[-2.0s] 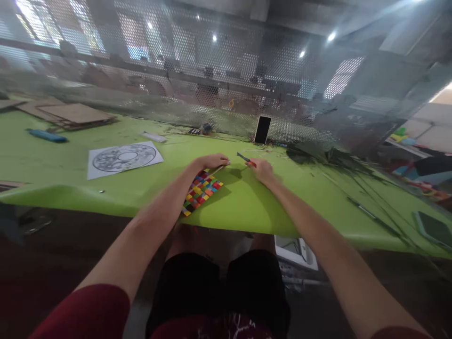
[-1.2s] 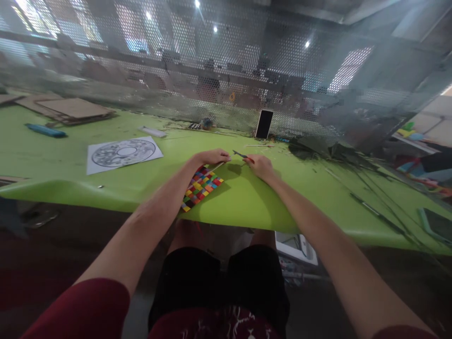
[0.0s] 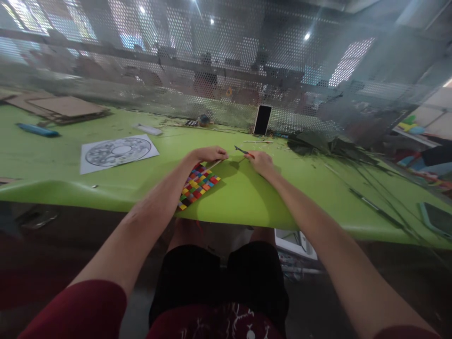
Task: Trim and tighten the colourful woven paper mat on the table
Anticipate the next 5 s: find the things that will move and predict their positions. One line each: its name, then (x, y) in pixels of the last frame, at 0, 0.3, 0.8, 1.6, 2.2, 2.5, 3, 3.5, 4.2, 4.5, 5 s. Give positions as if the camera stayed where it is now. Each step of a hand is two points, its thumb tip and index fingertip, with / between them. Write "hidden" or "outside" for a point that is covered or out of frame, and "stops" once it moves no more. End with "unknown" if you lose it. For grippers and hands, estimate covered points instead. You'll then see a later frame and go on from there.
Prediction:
right hand: (244, 153)/(247, 156) (242, 155)/(243, 158) (242, 155)/(244, 157) (241, 155)/(244, 158) (246, 153)/(250, 158) (249, 153)/(254, 158) (245, 153)/(248, 156) (245, 154)/(247, 158) (243, 155)/(240, 151) stops

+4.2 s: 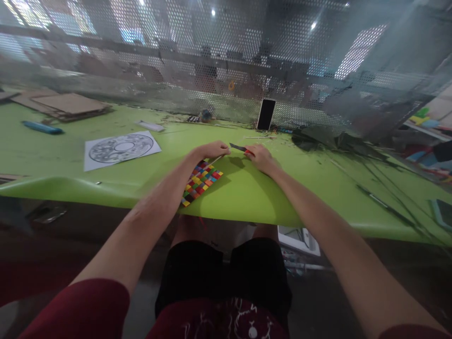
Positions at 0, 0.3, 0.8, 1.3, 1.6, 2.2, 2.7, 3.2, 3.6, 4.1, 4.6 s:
red craft knife: (246, 151) (245, 151) (248, 150) (251, 147) (246, 151) (249, 149) (252, 148) (258, 147) (257, 148) (254, 146) (255, 150)
right hand: (246, 152)/(243, 147) (245, 152)/(241, 148) (247, 150)/(245, 149) (250, 148)/(250, 148) (244, 152)/(242, 148) (249, 150)/(247, 149) (253, 148)/(253, 149) (259, 148)/(262, 149) (259, 147)/(259, 151) (256, 148)/(259, 150) (260, 151)/(262, 154)

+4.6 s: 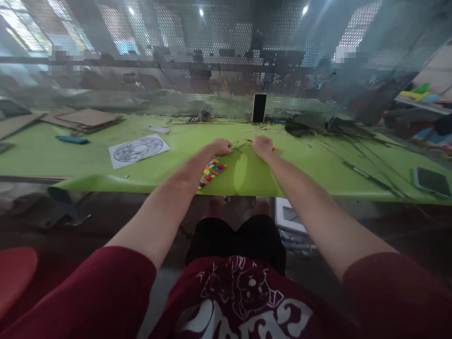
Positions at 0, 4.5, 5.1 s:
colourful woven paper mat with stick handle: (208, 171) (204, 182) (204, 182)
red craft knife: (251, 142) hidden (267, 130)

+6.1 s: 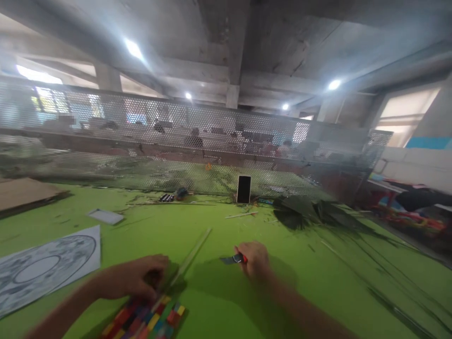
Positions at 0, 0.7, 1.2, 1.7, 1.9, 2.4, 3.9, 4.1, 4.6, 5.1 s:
colourful woven paper mat with stick handle: (145, 323) (179, 284) (210, 277) (204, 273) (208, 264) (184, 310) (159, 338) stops
red craft knife: (239, 258) (237, 257) (243, 245) (241, 243) (244, 238) (225, 257) (235, 249) stops
left hand: (160, 295)/(155, 287) (177, 258)/(181, 244) (208, 250)/(205, 240) (194, 246)/(200, 228) (195, 238)/(196, 227) (216, 259)/(219, 239) (193, 246)/(198, 243) (194, 256)/(195, 254) (192, 247)/(190, 247) (189, 246)/(189, 247)
right hand: (236, 248)/(240, 261) (236, 247)/(237, 258) (238, 243)/(239, 250) (239, 244)/(237, 244) (239, 241)/(236, 234) (226, 258)/(214, 252) (238, 248)/(230, 251) (238, 248)/(230, 251) (240, 250)/(231, 252) (241, 251)/(232, 253)

